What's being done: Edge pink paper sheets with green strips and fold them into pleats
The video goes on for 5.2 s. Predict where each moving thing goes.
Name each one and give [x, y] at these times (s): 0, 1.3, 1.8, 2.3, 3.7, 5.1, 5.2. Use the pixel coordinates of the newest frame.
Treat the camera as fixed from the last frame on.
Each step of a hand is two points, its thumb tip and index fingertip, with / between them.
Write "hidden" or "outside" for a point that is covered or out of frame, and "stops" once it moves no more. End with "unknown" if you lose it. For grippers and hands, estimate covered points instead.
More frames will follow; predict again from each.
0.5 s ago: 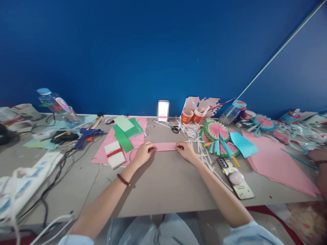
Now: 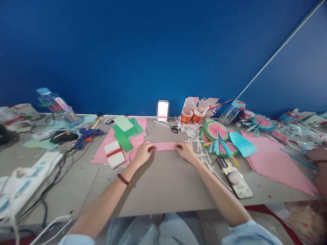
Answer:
left hand: [155, 148]/[157, 149] [156, 148]/[156, 149] [152, 149]/[157, 150] [158, 160]/[158, 155] [154, 156]/[156, 155] [160, 154]/[163, 150] [164, 156]/[166, 152]
right hand: [175, 147]/[174, 149] [176, 148]/[174, 148] [176, 148]/[174, 147] [174, 154]/[171, 152] [172, 156]/[169, 150] [172, 150]/[169, 150] [169, 152]/[168, 151]

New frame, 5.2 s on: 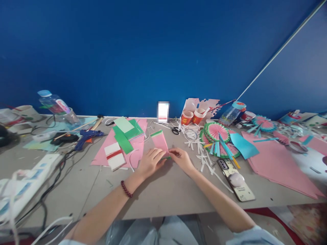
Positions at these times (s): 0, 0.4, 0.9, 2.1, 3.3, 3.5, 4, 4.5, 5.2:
pink paper sheet with green edges: [160, 144] [164, 144] [165, 150] [164, 148] stops
left hand: [164, 158]/[166, 153] [161, 156]/[165, 153] [159, 155]/[164, 153] [151, 152]/[157, 151] [154, 148]/[155, 150] [154, 149]/[155, 150] [154, 150]/[154, 151] [154, 151]/[154, 153] [157, 159]/[156, 153]
right hand: [170, 154]/[168, 153] [168, 156]/[164, 154] [177, 150]/[172, 146] [176, 151]/[173, 152] [176, 148]/[174, 150] [176, 148]/[175, 150] [175, 149]/[173, 150] [175, 151]/[173, 152] [175, 156]/[173, 154]

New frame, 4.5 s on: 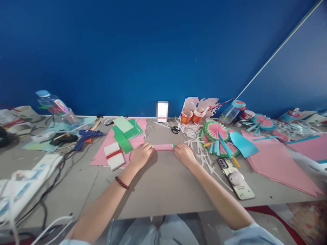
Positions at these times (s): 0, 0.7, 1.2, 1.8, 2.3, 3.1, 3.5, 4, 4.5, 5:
left hand: [154, 151]/[154, 152] [157, 159]/[156, 152] [156, 161]/[156, 156] [158, 162]/[158, 155] [159, 160]/[161, 150] [156, 152]/[158, 152] [156, 151]/[159, 152] [159, 150]/[160, 152] [154, 147]/[156, 145] [150, 145]/[150, 139]
right hand: [174, 150]/[173, 152] [175, 156]/[173, 154] [170, 160]/[168, 151] [169, 161]/[165, 151] [169, 160]/[166, 151] [176, 152]/[170, 147] [176, 148]/[173, 146] [176, 146]/[176, 143] [179, 144]/[180, 141] [178, 144]/[179, 143]

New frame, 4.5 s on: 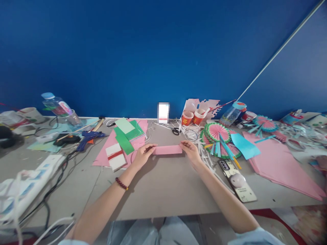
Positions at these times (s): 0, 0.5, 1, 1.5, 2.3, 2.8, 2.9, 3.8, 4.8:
left hand: [155, 148]/[157, 146] [151, 146]/[151, 140] [164, 156]/[166, 156] [161, 152]/[163, 152] [155, 152]/[160, 150] [155, 154]/[159, 154] [154, 153]/[158, 154] [155, 149]/[155, 151] [155, 150]/[155, 152]
right hand: [180, 145]/[181, 143] [179, 145]/[180, 145] [171, 160]/[165, 158] [171, 158]/[165, 153] [178, 150]/[173, 147] [176, 151]/[174, 152] [175, 151]/[173, 152] [175, 148]/[174, 150] [175, 149]/[173, 149]

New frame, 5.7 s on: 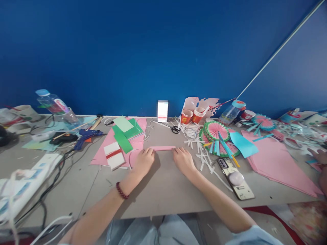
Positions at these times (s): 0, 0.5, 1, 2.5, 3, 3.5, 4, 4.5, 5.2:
pink paper sheet with green edges: [163, 148] [162, 148] [163, 148] [163, 148] [162, 149] [163, 148] [163, 150] [162, 141] [164, 147]
left hand: [151, 156]/[154, 154] [154, 162]/[156, 159] [150, 151]/[155, 152] [156, 160]/[158, 151] [160, 161]/[159, 150] [155, 151]/[157, 151] [152, 149]/[155, 151] [165, 158]/[166, 155] [158, 154]/[163, 152]
right hand: [176, 155]/[172, 151] [176, 158]/[170, 151] [175, 152]/[171, 150] [174, 157]/[169, 150] [167, 160]/[166, 150] [172, 155]/[167, 150] [172, 151]/[170, 152] [168, 152]/[166, 152] [175, 152]/[170, 146]

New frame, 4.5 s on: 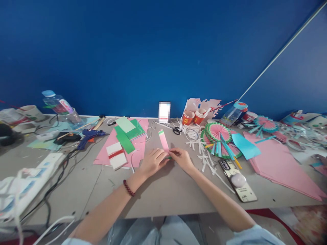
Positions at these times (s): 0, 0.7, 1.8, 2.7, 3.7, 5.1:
pink paper sheet with green edges: [164, 142] [166, 148] stops
left hand: [167, 159]/[168, 155] [160, 155]/[165, 152] [157, 154]/[161, 153] [154, 150]/[157, 153] [160, 153]/[163, 153] [159, 152]/[159, 152]
right hand: [170, 153]/[168, 153] [176, 153]/[171, 147] [177, 151]/[174, 152] [175, 148]/[174, 149] [172, 152]/[169, 152] [173, 148]/[172, 149]

